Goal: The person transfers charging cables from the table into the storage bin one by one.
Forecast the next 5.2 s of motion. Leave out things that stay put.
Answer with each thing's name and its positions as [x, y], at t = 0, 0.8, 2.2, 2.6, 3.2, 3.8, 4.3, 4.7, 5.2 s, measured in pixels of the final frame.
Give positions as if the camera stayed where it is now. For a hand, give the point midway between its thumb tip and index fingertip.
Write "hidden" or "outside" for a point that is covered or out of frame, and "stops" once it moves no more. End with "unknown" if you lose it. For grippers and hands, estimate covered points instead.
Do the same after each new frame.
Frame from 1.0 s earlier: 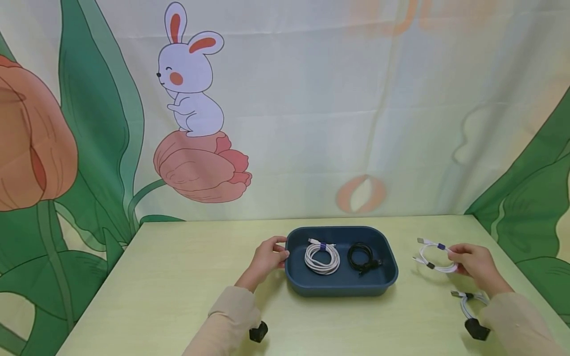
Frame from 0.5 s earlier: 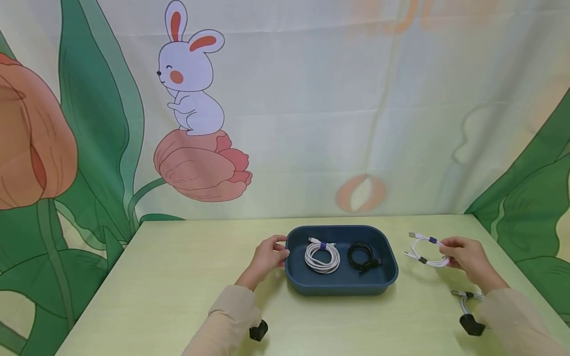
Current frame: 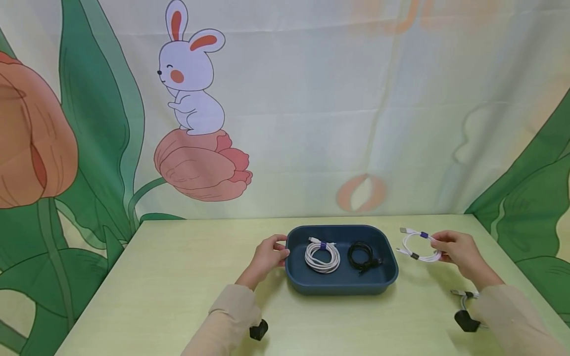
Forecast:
thin white coiled cable with blue and black ties: [420, 246] [408, 245] [384, 253] [378, 254] [370, 259] [362, 264] [361, 267] [360, 268] [357, 271]
right hand: [406, 233] [395, 230] [375, 236] [369, 238] [361, 241] [353, 244] [352, 247] [351, 249] [349, 252]

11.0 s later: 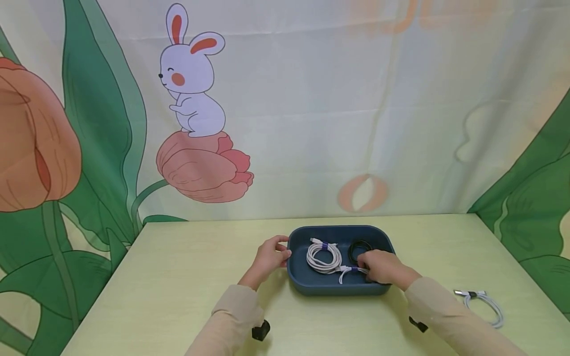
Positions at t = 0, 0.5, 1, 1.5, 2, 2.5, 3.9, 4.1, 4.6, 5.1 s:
right hand: [350, 264] [354, 259] [354, 255] [346, 252] [346, 250] [342, 256] [349, 255] [349, 255] [350, 249] [357, 242]

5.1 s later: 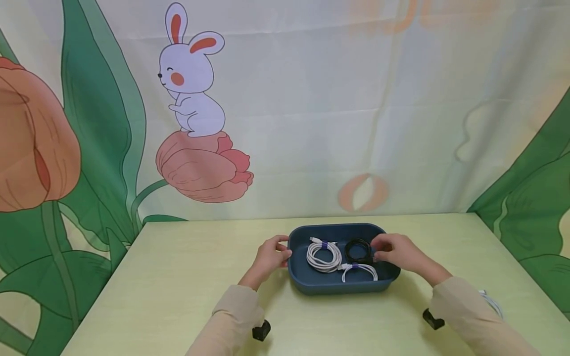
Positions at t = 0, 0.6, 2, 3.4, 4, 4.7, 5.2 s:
right hand: [357, 242] [370, 240] [399, 245] [424, 251] [434, 259] [441, 269] [443, 274]

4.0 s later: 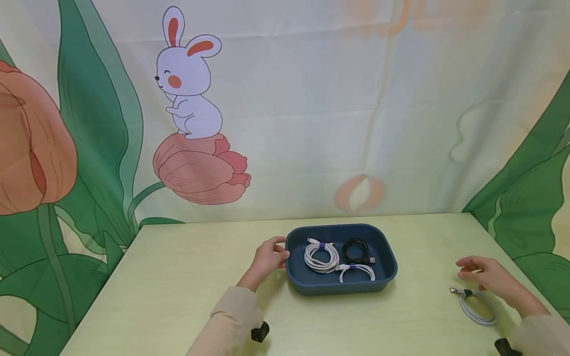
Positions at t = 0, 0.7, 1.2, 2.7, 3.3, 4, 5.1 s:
white coiled cable with dark gray tie: [477, 306] [477, 306] [477, 306] [477, 305] [473, 303] [462, 288] [440, 265]
right hand: [430, 258] [437, 268] [439, 273] [440, 279] [443, 277] [436, 264] [417, 246]

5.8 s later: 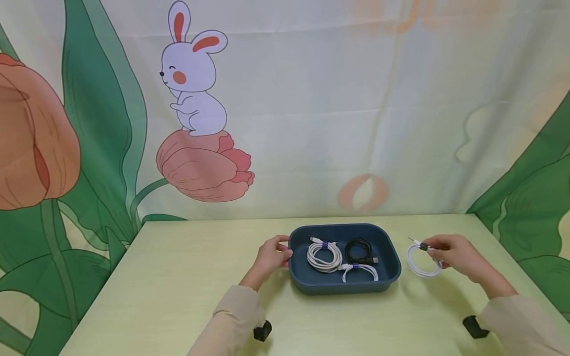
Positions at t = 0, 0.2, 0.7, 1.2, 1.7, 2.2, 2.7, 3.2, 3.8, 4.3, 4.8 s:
white coiled cable with dark gray tie: [424, 259] [417, 257] [403, 256] [385, 254] [377, 254] [366, 256] [359, 256] [351, 260] [344, 261] [337, 263] [331, 266]
right hand: [402, 239] [396, 238] [383, 236] [368, 234] [362, 234] [353, 237] [347, 237] [340, 241] [333, 242] [326, 243] [321, 246]

